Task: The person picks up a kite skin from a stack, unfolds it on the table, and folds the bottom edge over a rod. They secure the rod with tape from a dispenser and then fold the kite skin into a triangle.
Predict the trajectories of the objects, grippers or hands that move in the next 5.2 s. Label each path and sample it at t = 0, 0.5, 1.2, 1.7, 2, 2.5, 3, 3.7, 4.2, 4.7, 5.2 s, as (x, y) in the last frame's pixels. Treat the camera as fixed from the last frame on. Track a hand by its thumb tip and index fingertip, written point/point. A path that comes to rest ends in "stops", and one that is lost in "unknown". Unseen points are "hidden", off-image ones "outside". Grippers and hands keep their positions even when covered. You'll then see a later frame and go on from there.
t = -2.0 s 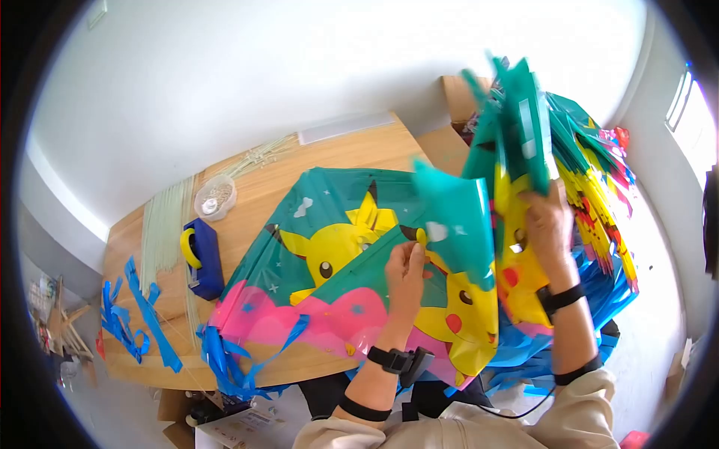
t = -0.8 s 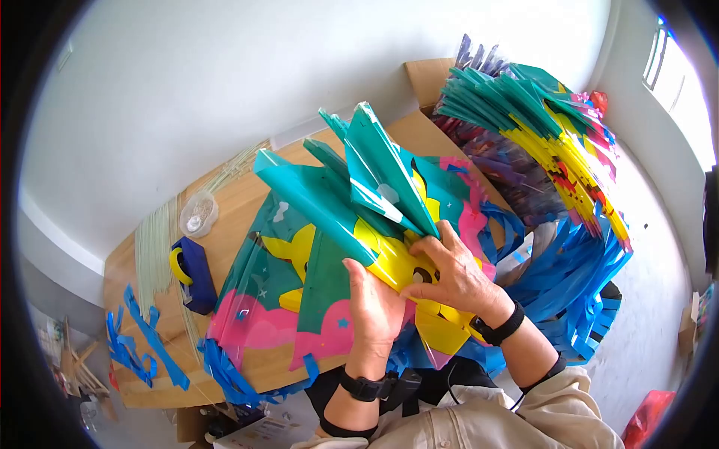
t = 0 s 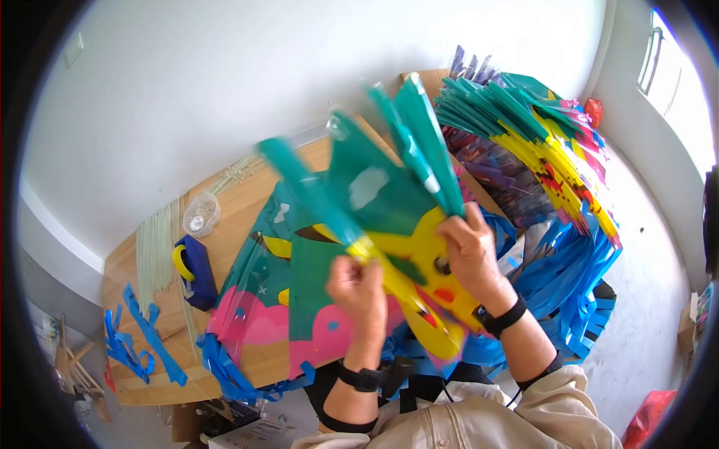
bunch of folded Pikachu kites: (447, 230) (466, 240) (690, 115) (533, 117) (522, 109) (500, 114) hidden hidden hidden hidden hidden
bunch of folded Pikachu kites: hidden hidden (338, 257) (338, 257) (338, 257) (337, 259) (421, 214) (508, 145) (416, 184) (516, 193) (473, 186)
Pikachu kite: (371, 253) (422, 244) hidden hidden hidden hidden hidden hidden hidden hidden hidden
Pikachu kite: hidden hidden hidden hidden hidden hidden (307, 236) (324, 255) (328, 223) hidden hidden
left hand: (368, 260)/(364, 271) (424, 261)/(424, 255) (437, 253)/(437, 258) (370, 269)/(371, 273) (318, 240)/(313, 246) (314, 225)/(309, 230) (293, 223)/(292, 225) (295, 231)/(297, 235) (368, 200)/(367, 200) (299, 220)/(299, 221) (314, 218)/(313, 219)
right hand: (448, 240)/(443, 231) (485, 265)/(483, 253) (681, 114)/(677, 100) (528, 132)/(522, 118) (524, 121)/(525, 104) (356, 246)/(358, 241) (449, 178)/(448, 176) (550, 103)/(557, 89) (381, 223)/(385, 191) (557, 156)/(558, 142) (494, 166)/(482, 153)

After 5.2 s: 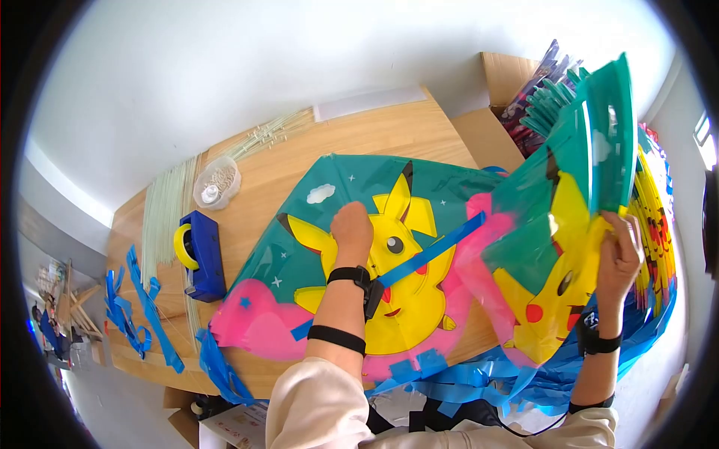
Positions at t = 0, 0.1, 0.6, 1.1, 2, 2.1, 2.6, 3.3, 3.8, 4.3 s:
bunch of folded Pikachu kites: (573, 241) (560, 241) (620, 239) (512, 275) (598, 277) (592, 280) (580, 293) (579, 294) (549, 294) (443, 332)
Pikachu kite: (376, 264) (376, 263) (353, 284) (450, 292) hidden hidden hidden hidden hidden hidden
Pikachu kite: hidden hidden hidden hidden (373, 275) (370, 278) (373, 309) (376, 295) (381, 333) hidden
left hand: (358, 216)/(357, 218) (358, 216)/(356, 217) (296, 251)/(294, 250) (524, 326)/(526, 304) (357, 226)/(346, 229) (355, 225)/(346, 230) (335, 252)/(331, 259) (369, 247)/(358, 251) (371, 298)/(360, 312) (444, 326)/(425, 306)
right hand: (612, 236)/(607, 217) (598, 238)/(593, 218) (674, 228)/(675, 208) (510, 332)/(526, 306) (637, 284)/(664, 258) (627, 285)/(654, 256) (624, 290)/(650, 257) (610, 300)/(637, 268) (577, 314)/(580, 310) (474, 372)/(483, 369)

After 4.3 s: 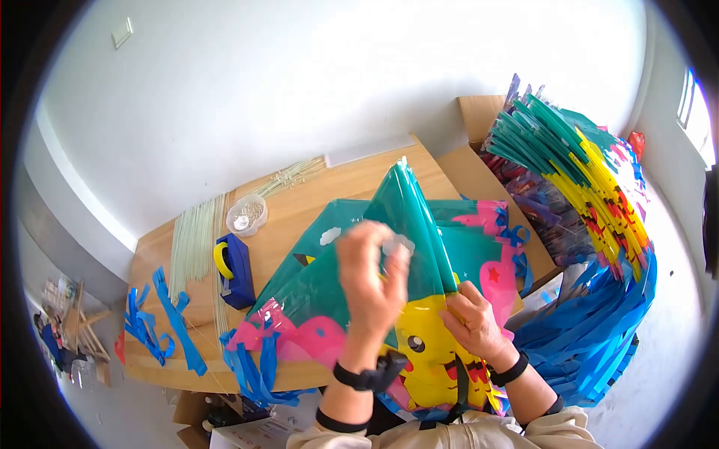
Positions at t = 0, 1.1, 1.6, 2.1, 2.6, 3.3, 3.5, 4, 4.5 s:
bunch of folded Pikachu kites: (427, 303) (606, 249) (575, 265) (534, 260) (457, 278) (576, 262) (591, 260) (532, 270) (520, 264)
Pikachu kite: hidden hidden hidden hidden hidden (379, 327) (379, 327) (380, 328) (388, 288)
left hand: (401, 247)/(388, 233) (279, 225)/(273, 228) (351, 292)/(346, 296) (357, 290)/(351, 292) (409, 296)/(404, 297) (357, 283)/(351, 288) (361, 290)/(356, 292) (361, 295)/(360, 297) (438, 286)/(431, 291)
right hand: (444, 312)/(450, 309) (643, 221)/(644, 216) (591, 259)/(603, 237) (542, 275)/(547, 254) (451, 311)/(452, 295) (621, 250)/(626, 232) (637, 242)/(648, 218) (556, 277)/(555, 238) (501, 308)/(509, 278)

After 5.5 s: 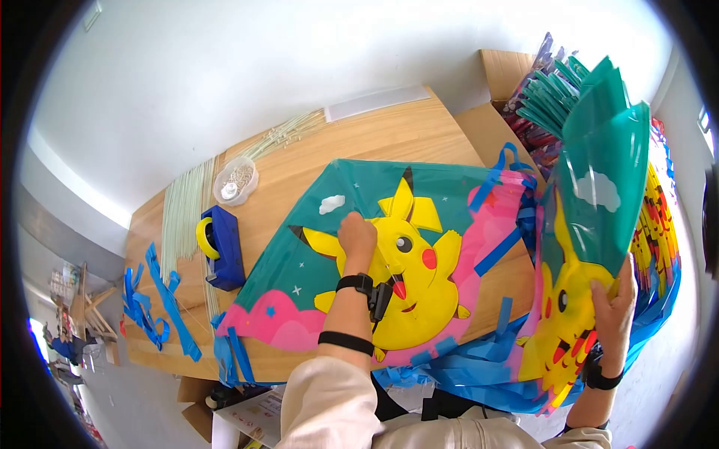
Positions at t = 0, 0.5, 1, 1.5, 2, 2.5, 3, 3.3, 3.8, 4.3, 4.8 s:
bunch of folded Pikachu kites: (584, 269) (531, 254) (512, 279) (596, 263) (572, 257) (598, 258) (549, 278) (571, 276) (576, 272) (600, 267) (555, 288)
Pikachu kite: (384, 264) (388, 270) (469, 257) hidden hidden hidden hidden hidden hidden hidden hidden
Pikachu kite: hidden hidden (321, 256) (321, 256) (385, 263) (346, 295) (504, 282) hidden hidden hidden hidden
Pikachu kite: hidden hidden hidden hidden hidden hidden (375, 263) (375, 263) (381, 259) (349, 283) (513, 281)
left hand: (365, 220)/(359, 225) (396, 257)/(389, 263) (520, 300)/(518, 291) (367, 224)/(360, 227) (371, 221)/(369, 224) (295, 249)/(294, 255) (548, 311)/(557, 288) (381, 221)/(384, 223) (362, 216)/(357, 222) (343, 250)/(342, 258) (565, 340)/(570, 313)
right hand: (599, 284)/(619, 249) (548, 257)/(553, 238) (531, 297)/(532, 283) (642, 275)/(646, 260) (602, 272)/(608, 246) (631, 259)/(639, 248) (551, 300)/(560, 281) (626, 276)/(627, 268) (623, 276)/(624, 266) (630, 280)/(645, 267) (565, 313)/(575, 294)

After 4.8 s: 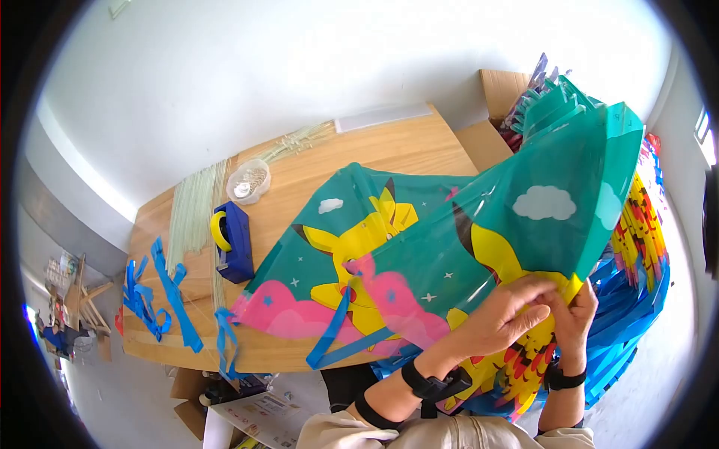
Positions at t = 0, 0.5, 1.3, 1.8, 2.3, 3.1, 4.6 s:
bunch of folded Pikachu kites: (539, 269) (581, 268) (574, 258) (573, 261) (566, 330) hidden (636, 205)
Pikachu kite: (359, 247) (378, 258) (377, 255) (313, 248) (533, 333) hidden hidden
left hand: (549, 305)/(551, 284) (364, 225)/(357, 230) (355, 217)/(352, 223) (328, 241)/(320, 233) (570, 376)/(585, 338) (466, 301)/(467, 304) (354, 401)/(348, 395)
right hand: (549, 291)/(557, 274) (633, 268)/(636, 259) (602, 269)/(610, 257) (594, 263)/(602, 250) (577, 329)/(592, 309) unknown

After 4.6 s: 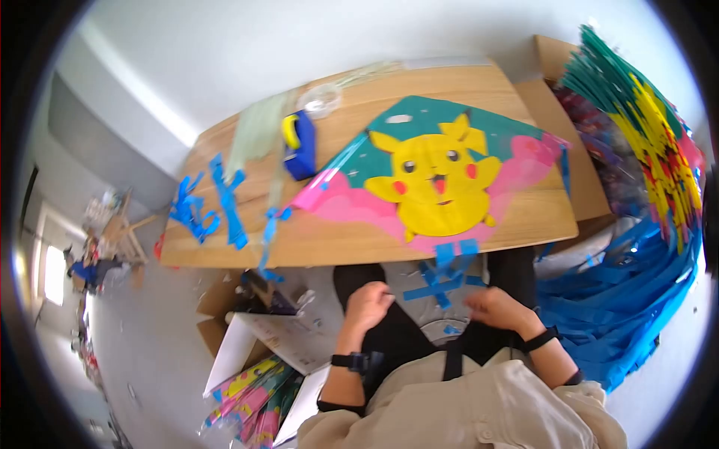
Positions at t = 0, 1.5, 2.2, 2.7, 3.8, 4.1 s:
thin pale rod: hidden hidden (234, 218) (232, 206) (248, 197) (248, 197)
left hand: (392, 298)/(387, 292) (229, 237)/(218, 227) (243, 262)/(241, 264) (240, 242)/(238, 246) (252, 225)/(249, 230) (244, 214)/(240, 219)
right hand: (470, 316)/(467, 305) (399, 269)/(395, 260) (390, 266)/(387, 258) (386, 264)/(383, 256) (385, 255)/(385, 253) (385, 253)/(386, 253)

